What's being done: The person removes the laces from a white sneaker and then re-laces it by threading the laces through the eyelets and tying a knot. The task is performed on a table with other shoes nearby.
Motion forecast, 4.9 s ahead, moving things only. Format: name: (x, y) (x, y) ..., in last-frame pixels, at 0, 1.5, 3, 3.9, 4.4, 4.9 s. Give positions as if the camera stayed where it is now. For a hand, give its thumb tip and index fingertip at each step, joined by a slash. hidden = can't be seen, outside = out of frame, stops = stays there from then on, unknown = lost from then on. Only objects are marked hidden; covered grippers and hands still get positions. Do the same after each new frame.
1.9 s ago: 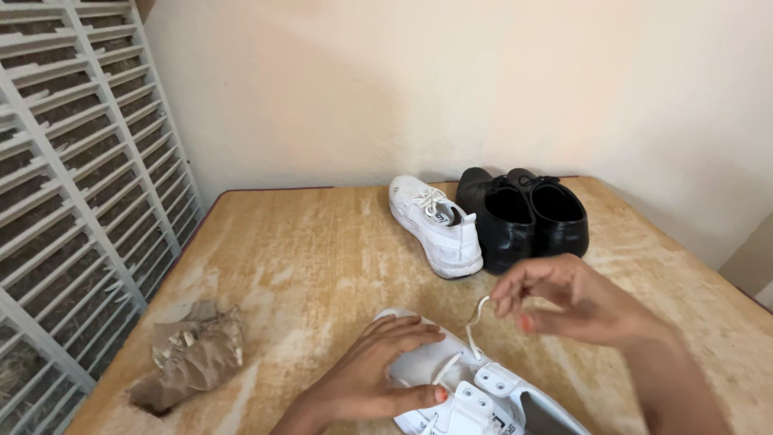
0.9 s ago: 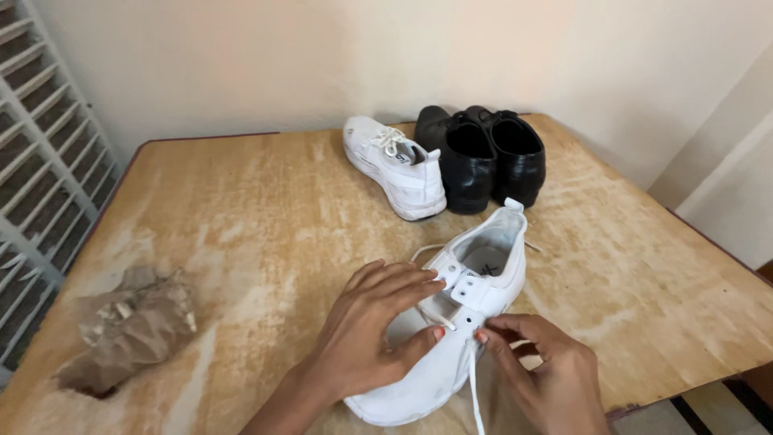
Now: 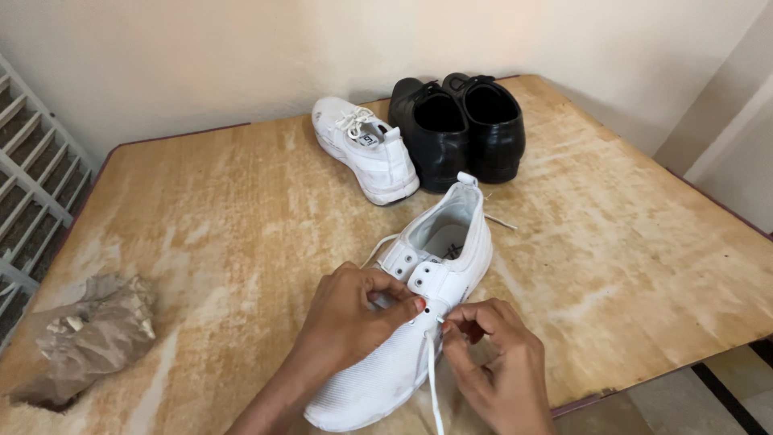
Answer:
white shoelace: (431, 338) (433, 337) (439, 341) (431, 332) (425, 341) (418, 353)
left hand: (421, 308)/(408, 302) (411, 304)/(408, 299) (421, 314)/(411, 320) (410, 308)/(415, 306) (406, 305)/(407, 301) (394, 311)/(407, 286)
right hand: (452, 334)/(453, 320) (446, 321)/(446, 311) (444, 319)/(437, 313) (449, 317)/(447, 305) (436, 317)/(430, 295) (422, 333)/(424, 290)

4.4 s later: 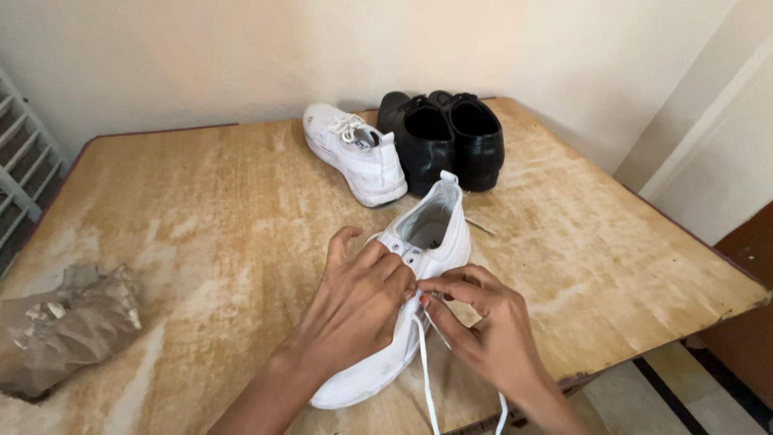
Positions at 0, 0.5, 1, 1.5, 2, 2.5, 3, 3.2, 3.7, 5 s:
white mesh sneaker: (408, 288) (414, 295) (410, 302) (410, 326) (418, 330) (425, 322) (416, 323) (402, 321) (403, 328) (348, 310)
white shoelace: (420, 324) (414, 333) (411, 338) (432, 342) (434, 316) (481, 252) (400, 327) (394, 323) (409, 315) (352, 276)
left hand: (401, 294)/(403, 289) (390, 298)/(404, 275) (393, 304)/(400, 293) (390, 311)/(394, 304) (422, 354)/(405, 319) (397, 367)/(396, 319) (393, 380)/(386, 303) (395, 389)/(361, 248) (365, 397)/(362, 261) (310, 282)/(310, 278)
right hand: (429, 305)/(424, 285) (417, 318)/(420, 279) (410, 323)/(412, 300) (424, 310)/(435, 303) (455, 251)/(434, 229) (731, 12)/(719, 6) (473, 256)/(472, 221) (424, 324)/(416, 309) (469, 291)/(454, 288) (405, 261)/(394, 242)

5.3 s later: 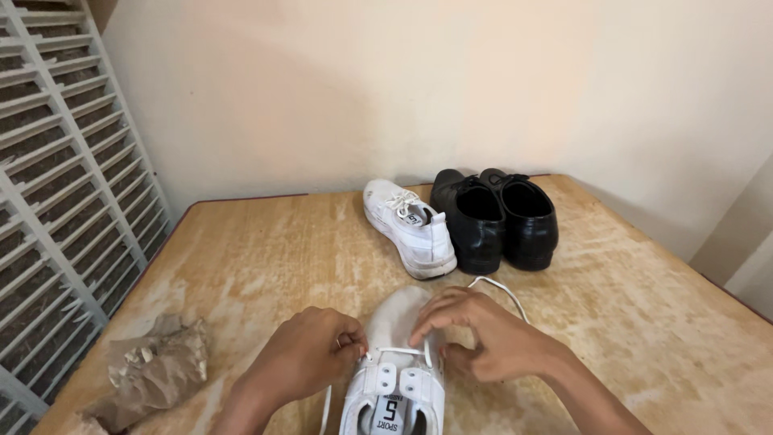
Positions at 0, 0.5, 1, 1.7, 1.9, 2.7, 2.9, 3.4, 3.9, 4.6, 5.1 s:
white mesh sneaker: (395, 381) (407, 353) (406, 361) (403, 371) stops
white shoelace: (396, 350) (394, 324) (399, 330) (456, 287) (469, 271) (465, 295) (459, 299) (399, 333) (405, 329) (392, 320) (384, 345)
left hand: (352, 354)/(356, 352) (336, 347)/(345, 345) (341, 344)/(347, 343) (438, 338)/(444, 311) (462, 389)/(466, 338) (403, 307)/(417, 309) (368, 276)/(380, 277) (381, 281)/(398, 278) (423, 386)/(392, 327) (379, 363)/(377, 320) (369, 363)/(370, 317)
right hand: (459, 356)/(417, 347) (487, 307)/(473, 307) (487, 323)/(477, 315) (503, 272)/(482, 283) (493, 283)/(477, 282) (531, 248)/(521, 255) (516, 269)/(525, 264) (402, 292)/(385, 280) (418, 281)/(412, 275) (412, 321)/(404, 319) (398, 349)/(402, 351)

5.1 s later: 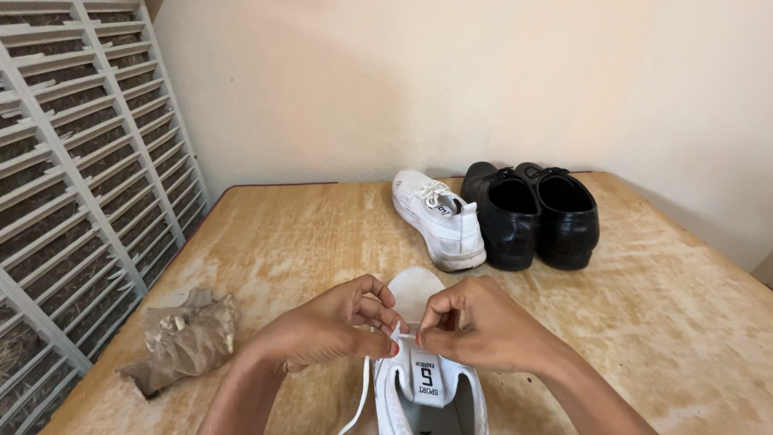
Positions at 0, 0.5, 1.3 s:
left hand: (391, 353)/(394, 306) (393, 355)/(397, 308) (389, 345)/(389, 338)
right hand: (422, 340)/(426, 344) (424, 330)/(426, 334) (415, 335)/(410, 335)

